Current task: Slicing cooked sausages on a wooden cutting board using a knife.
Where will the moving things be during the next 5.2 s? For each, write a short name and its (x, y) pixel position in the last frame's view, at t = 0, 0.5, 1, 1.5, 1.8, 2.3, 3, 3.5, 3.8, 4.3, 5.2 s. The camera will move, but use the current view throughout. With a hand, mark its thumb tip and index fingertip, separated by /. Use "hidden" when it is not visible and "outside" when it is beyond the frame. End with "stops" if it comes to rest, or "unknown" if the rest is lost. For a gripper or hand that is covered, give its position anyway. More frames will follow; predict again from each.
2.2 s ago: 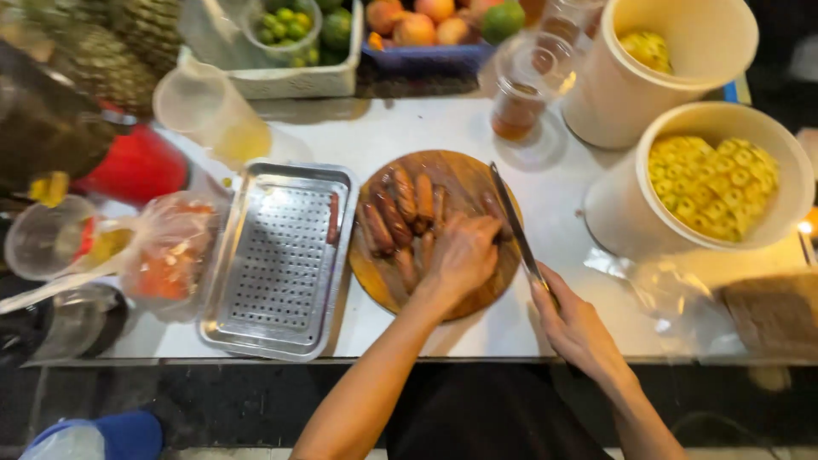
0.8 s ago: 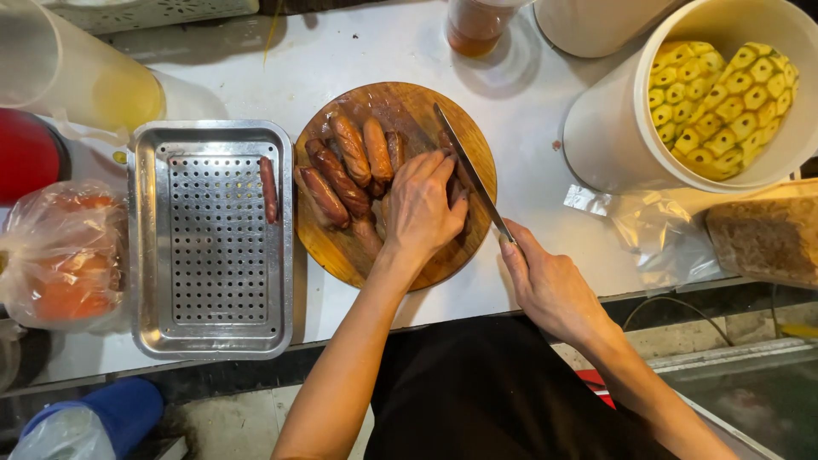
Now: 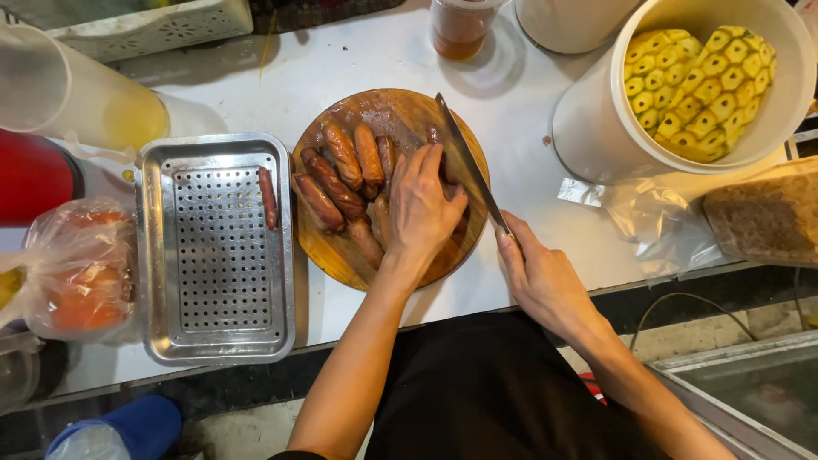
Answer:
kitchen knife with wooden handle: (483, 187) (475, 197) (469, 199) (471, 204) (473, 207) (460, 194) (460, 210) (462, 222) (471, 210) (460, 199) (464, 216)
left hand: (458, 188)/(438, 147) (459, 219)/(450, 192) (455, 208)/(442, 169) (451, 207)/(441, 169) (452, 207)/(440, 169) (447, 202)/(434, 171) (419, 216)/(400, 210) (400, 194)/(392, 194) (437, 186)/(427, 172) (439, 197)/(430, 173) (440, 200)/(432, 173)
right hand: (499, 238)/(491, 215) (497, 249)/(490, 226) (491, 250)/(483, 226) (492, 257)/(483, 235) (499, 258)/(491, 238) (483, 239)/(474, 218) (482, 262)/(470, 237) (486, 270)/(472, 244) (488, 259)/(480, 237) (483, 251)/(478, 225) (486, 264)/(481, 240)

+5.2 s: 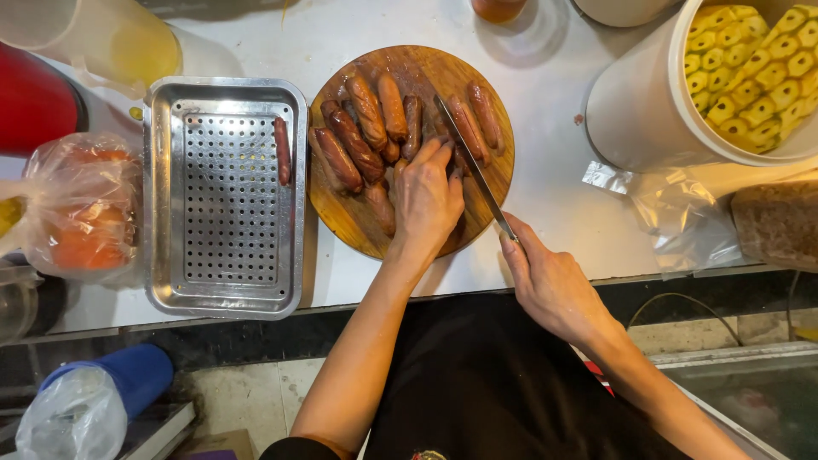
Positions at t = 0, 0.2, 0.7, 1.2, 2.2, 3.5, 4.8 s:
kitchen knife with wooden handle: (486, 192) (478, 178) (482, 180) (486, 183) (479, 192) (484, 208) (499, 226)
left hand: (459, 174)/(452, 145) (459, 176)/(452, 145) (451, 170)/(442, 139) (432, 176)/(419, 161) (464, 198)/(455, 165) (455, 196)/(447, 163) (433, 217)/(411, 224)
right hand: (506, 243)/(500, 219) (498, 229)/(493, 208) (503, 230)/(494, 206) (509, 237)/(497, 209) (503, 246)/(496, 219) (508, 263)/(499, 236) (531, 282)/(512, 250)

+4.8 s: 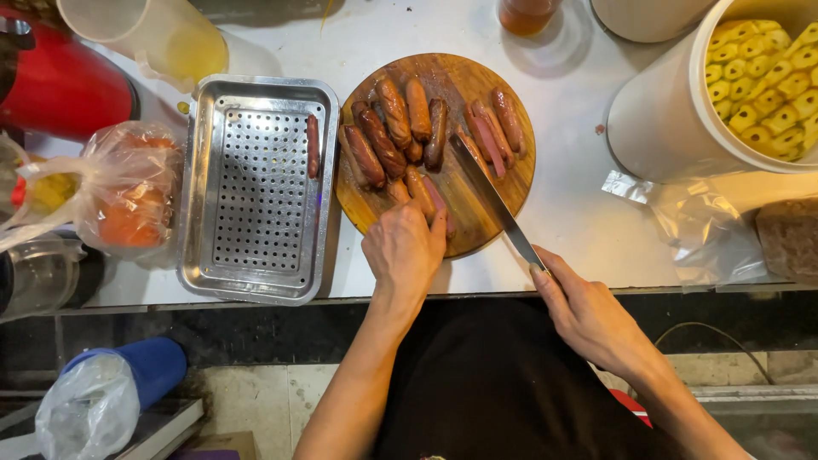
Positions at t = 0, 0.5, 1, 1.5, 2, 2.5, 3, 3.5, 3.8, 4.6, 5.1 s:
kitchen knife with wooden handle: (509, 222) (517, 230) (509, 222) (496, 216) (500, 217) (485, 204) (502, 212) (501, 237) (501, 239) (478, 236) (482, 238)
orange-brown sausage: (422, 193) (470, 194) (464, 174) (461, 165) (462, 162) (456, 170) (468, 170) stops
light brown sausage: (399, 193) (399, 193) (399, 193) (399, 193) (399, 193) (399, 193) (399, 193) (452, 203) (450, 201) (437, 208) (437, 206)
left hand: (446, 213)/(425, 220) (470, 217)/(460, 218) (474, 206)/(463, 189) (470, 204)/(467, 173) (464, 206)/(459, 175) (473, 204)/(458, 171) (469, 210)/(456, 178) (467, 226)/(444, 201) (461, 229)/(444, 201) stops
right hand: (538, 276)/(521, 247) (543, 281)/(528, 253) (532, 275)/(522, 247) (515, 270)/(511, 242) (520, 271)/(512, 244) (503, 253)/(498, 231) (528, 270)/(519, 245) (534, 289)/(527, 261) (530, 287)/(522, 261) (510, 287)/(498, 257) (513, 288)/(502, 261)

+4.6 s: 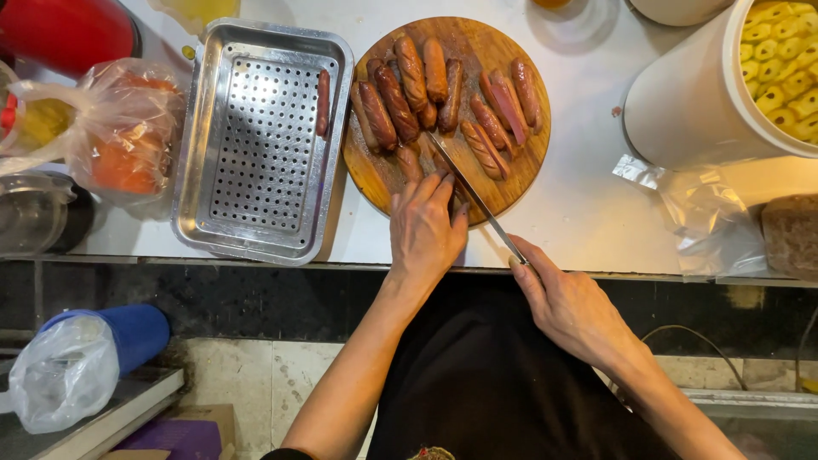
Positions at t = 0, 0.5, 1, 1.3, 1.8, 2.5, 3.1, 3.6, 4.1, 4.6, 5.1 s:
kitchen knife with wooden handle: (489, 217) (492, 219) (499, 202) (524, 184) (513, 166) (568, 160) (541, 136) (544, 146) (523, 178) (511, 197) (287, 217)
bunch of sausage slices: (504, 111) (504, 111) (504, 111) (504, 111) (504, 111) (496, 109) (469, 112) (467, 113) (446, 103) (423, 113) (179, 212)
light brown sausage: (451, 183) (453, 183) (448, 176) (459, 152) hidden hidden hidden hidden hidden hidden hidden
left hand: (467, 206)/(454, 178) (466, 207)/(454, 177) (463, 205)/(447, 172) (486, 192)/(466, 158) (501, 137)/(491, 127) (488, 150)/(446, 138) (506, 111)/(446, 98) (507, 112)/(435, 106) (477, 108)/(432, 84) (449, 128)/(391, 106) (197, 202)/(151, 229)
right hand: (519, 270)/(507, 240) (521, 272)/(510, 246) (529, 253)/(515, 226) (547, 241)/(538, 208) (538, 239)/(539, 197) (576, 206)/(582, 169) (577, 196)/(572, 172) (577, 183)/(556, 170) (535, 185)/(511, 170) (518, 207)/(486, 195) (299, 230)/(297, 215)

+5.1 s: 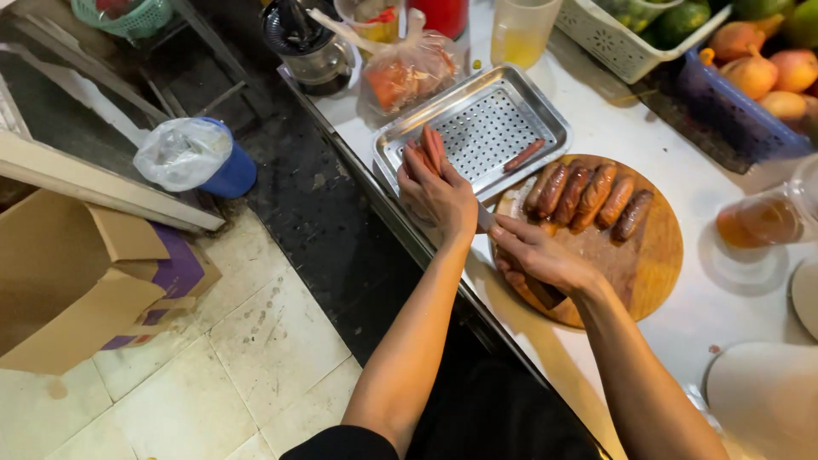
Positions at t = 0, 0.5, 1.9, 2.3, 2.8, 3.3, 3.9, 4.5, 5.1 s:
kitchen knife with wooden handle: (486, 220) (476, 184) (483, 183) (492, 177) (523, 165) (683, 300) (687, 348) (668, 329) (666, 312)
dark brown sausage: (631, 216) (631, 216) (631, 216) (631, 216) (631, 216) (631, 216) (669, 213) (647, 266) (625, 262)
bunch of sausage slices: (428, 153) (412, 162) (427, 153) (422, 147) (445, 136) (438, 154) stops
left hand: (447, 159)/(409, 146) (428, 178)/(397, 154) (446, 177)/(429, 131) (436, 188)/(412, 124) (455, 168)/(458, 122) (608, 224)/(613, 215) (644, 233)/(651, 230) (644, 277)/(623, 258) (615, 280)/(609, 259)
right hand: (491, 235)/(486, 224) (496, 223)/(494, 202) (505, 222)/(503, 203) (508, 220)/(508, 200) (525, 214)/(529, 193) (667, 345)/(671, 321) (670, 400)/(673, 376) (658, 374)/(657, 353) (649, 356)/(652, 342)

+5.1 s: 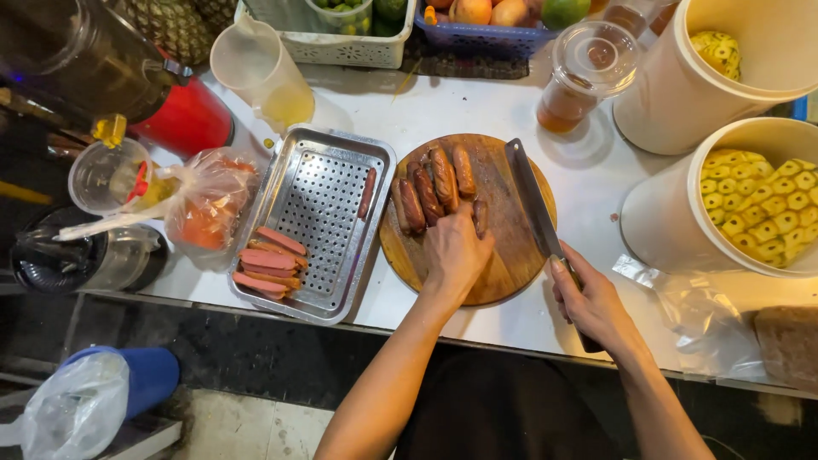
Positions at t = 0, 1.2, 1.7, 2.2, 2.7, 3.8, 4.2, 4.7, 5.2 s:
kitchen knife with wooden handle: (541, 220) (527, 227) (522, 218) (521, 220) (528, 252) (513, 223) (539, 265) (520, 260) (528, 250)
dark brown sausage: (481, 217) (506, 200) (505, 205) (507, 206) (505, 207) (502, 204) (508, 202) (519, 197) (519, 197)
left hand: (488, 231)/(473, 216) (504, 211)/(494, 199) (504, 218)/(500, 196) (502, 217)/(500, 196) (500, 218)/(499, 200) (498, 217)/(495, 199) (505, 215)/(501, 196) (464, 179)/(460, 167) (439, 189)/(419, 191)
right hand: (555, 265)/(552, 247) (534, 278)/(534, 250) (535, 269)/(530, 251) (532, 267)/(529, 253) (537, 304)/(537, 287) (524, 274)/(523, 259) (552, 318)/(553, 299) (542, 312)/(539, 293) (542, 297)/(541, 282)

